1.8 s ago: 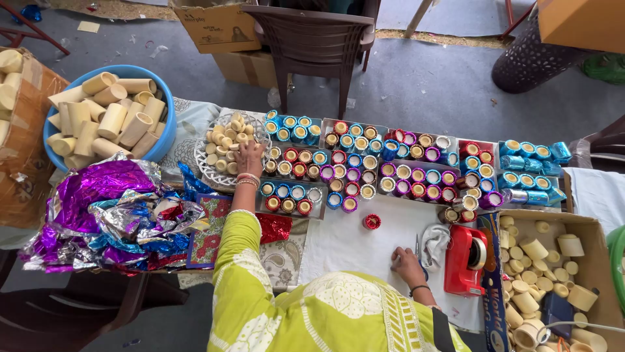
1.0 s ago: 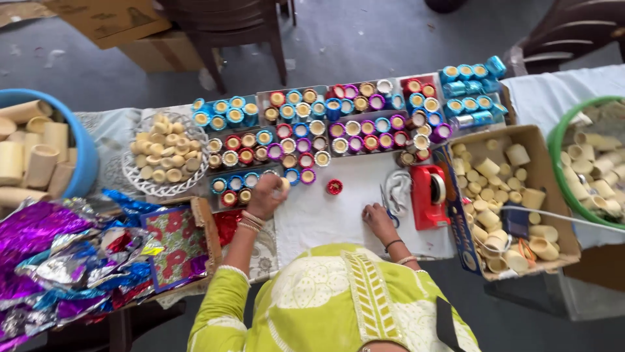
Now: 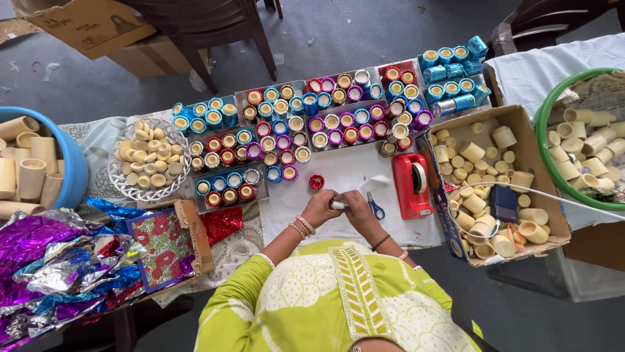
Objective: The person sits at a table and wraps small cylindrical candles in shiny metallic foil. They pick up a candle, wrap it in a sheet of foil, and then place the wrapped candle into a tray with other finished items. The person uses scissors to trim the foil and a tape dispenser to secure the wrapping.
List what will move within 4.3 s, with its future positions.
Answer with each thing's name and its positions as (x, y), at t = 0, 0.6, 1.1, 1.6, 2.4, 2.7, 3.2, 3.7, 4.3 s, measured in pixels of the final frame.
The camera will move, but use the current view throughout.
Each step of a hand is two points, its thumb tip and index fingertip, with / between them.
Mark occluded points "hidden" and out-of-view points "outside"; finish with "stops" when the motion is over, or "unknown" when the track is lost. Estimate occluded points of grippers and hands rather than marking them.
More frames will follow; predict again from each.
small round wooden lid: (333, 203) (334, 207) (338, 208) (347, 209) (317, 181) stops
white cloth rag: (357, 198) (359, 192) (358, 190) (356, 190) (365, 192) (366, 192) (365, 193) (365, 194) (370, 189)
left hand: (341, 212)/(336, 199) (339, 214)/(335, 190) (342, 216)/(339, 193) (347, 218)/(349, 202) (317, 190)/(316, 178) (313, 190)/(317, 185) (313, 192)/(315, 188) (307, 190)/(316, 185) (308, 197)/(317, 182)
right hand: (346, 210)/(339, 201) (351, 202)/(350, 191) (347, 209)/(345, 199) (351, 193)/(349, 211) (384, 197)/(381, 199) (382, 200)/(380, 201) (379, 202)/(383, 200) (381, 202)/(384, 200) (387, 192)/(395, 186)

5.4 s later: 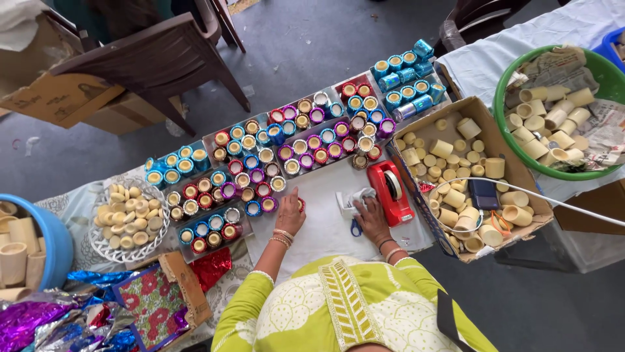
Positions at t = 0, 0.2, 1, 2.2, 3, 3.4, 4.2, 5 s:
small round wooden lid: hidden hidden (325, 121) (306, 128) stops
red foil-wrapped cylinder: (299, 204) (300, 195) (325, 122) (307, 129) (304, 133) stops
white cloth rag: (353, 201) (353, 202) (356, 200) (356, 200) (356, 200) (356, 200) (361, 185) (358, 194)
left hand: (302, 211)/(296, 186) (305, 198)/(298, 176) (329, 128)/(325, 99) (311, 135)/(308, 106) (307, 138)/(297, 110) (314, 235)/(321, 230) (314, 265)/(316, 241) (313, 263)/(315, 241)
right hand: (354, 215)/(355, 202) (356, 215)/(355, 202) (356, 214)/(357, 200) (357, 215)/(359, 201) (359, 214)/(360, 201) (360, 214)/(360, 202) (372, 195)/(366, 187) (440, 169)/(452, 162)

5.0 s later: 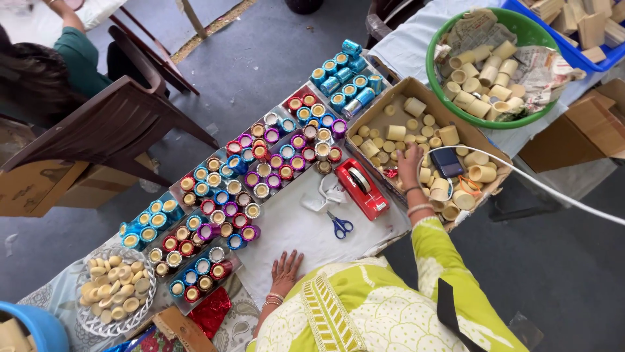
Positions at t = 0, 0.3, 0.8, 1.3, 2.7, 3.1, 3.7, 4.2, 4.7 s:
blue-handled scissors: (339, 225) (339, 225) (339, 225) (339, 225) (339, 225) (334, 227) (322, 229) (315, 230) (329, 234)
bare wooden cylinder: (396, 133) (397, 131) (390, 130) (329, 184) (281, 227) (281, 228) (285, 229) (285, 231) (287, 236)
left hand: (306, 275)/(302, 253) (308, 276)/(304, 253) (308, 275)/(305, 252) (306, 253)/(293, 227) (293, 232)/(280, 219) (293, 236)/(282, 219) (292, 238)/(288, 219) (291, 238)/(289, 221) (294, 247)/(295, 226)
right hand: (397, 152)/(406, 142) (387, 132)/(407, 120) (384, 137)/(398, 129) (339, 176)/(335, 179) (313, 216)/(315, 211) (337, 240)/(331, 218) (323, 235)/(321, 226) (318, 237)/(316, 228) (326, 237)/(323, 234)

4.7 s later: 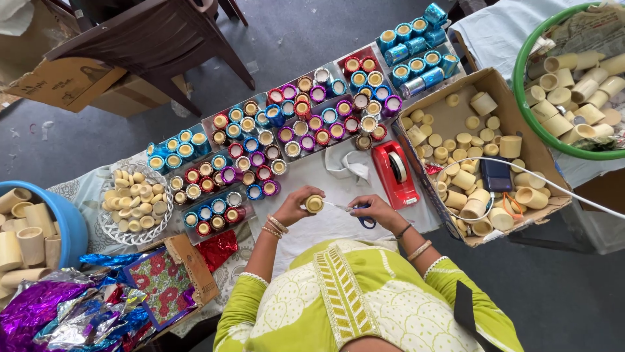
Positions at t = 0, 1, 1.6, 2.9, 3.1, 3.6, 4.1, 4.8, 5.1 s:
blue-handled scissors: (354, 211) (349, 218) (351, 216) (353, 191) (358, 194) (371, 202) stops
bare wooden cylinder: (313, 203) (314, 198) (316, 193) (319, 195) (321, 198) (319, 210) (319, 207) (317, 195) (327, 194)
left hand: (318, 216)/(323, 195) (313, 204)/(320, 189) (323, 202)/(321, 183) (325, 207)/(325, 185) (325, 213)/(322, 190) (314, 221)/(327, 208) (319, 212)/(322, 201) (325, 205)/(310, 189) (330, 212)/(325, 196)
right hand: (351, 214)/(348, 210) (346, 219)/(344, 216) (348, 217)/(346, 214) (355, 196)/(355, 186) (334, 201)/(329, 190) (328, 211)/(331, 206) (334, 215)/(324, 196) (345, 177)/(324, 178) (350, 176)/(323, 178)

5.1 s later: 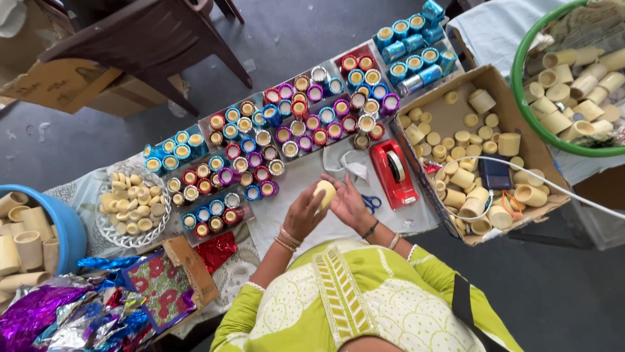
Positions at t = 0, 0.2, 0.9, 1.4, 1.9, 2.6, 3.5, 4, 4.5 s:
bare wooden cylinder: (323, 194) (315, 195) (307, 196) (311, 200) (311, 188) (318, 185) (453, 97) (452, 120) (452, 120)
bare wooden cylinder: (414, 135) (414, 135) (414, 135) (414, 135) (414, 135) (414, 135) (414, 135) (428, 119) (330, 184)
left hand: (327, 211)/(322, 196) (316, 203)/(309, 188) (295, 189)/(304, 184) (299, 191)/(311, 187) (302, 186)/(306, 178) (308, 183)/(311, 174) (322, 188)/(328, 179) (328, 190)/(334, 182) (330, 190)/(328, 170)
right hand: (346, 176)/(320, 177) (342, 179)/(317, 182) (315, 204)/(314, 185) (327, 194)/(323, 187) (320, 199)/(326, 185) (323, 200)/(335, 189) (451, 105)/(461, 104) (414, 133)/(428, 115) (331, 197)/(329, 177)

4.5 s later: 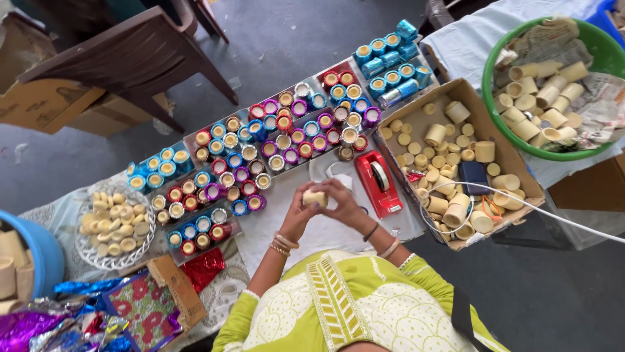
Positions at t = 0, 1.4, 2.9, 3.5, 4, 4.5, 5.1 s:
white cloth rag: (337, 176) (296, 202) (271, 209) (311, 206) (302, 194) (283, 215) (314, 200)
bare wooden cylinder: (314, 198) (289, 214) hidden (281, 206) (294, 215) (292, 217) (289, 218)
left hand: (316, 204)/(313, 184) (278, 201)/(288, 206) (291, 202)/(296, 206) (267, 201)/(273, 197) (301, 208)/(302, 202) (293, 200)/(294, 194) (300, 216)/(299, 208)
right hand: (316, 211)/(314, 191) (300, 222)/(293, 212) (302, 218)/(283, 215) (311, 202)/(308, 195) (297, 199)/(296, 195) (282, 216)/(272, 201) (312, 183)/(302, 185)

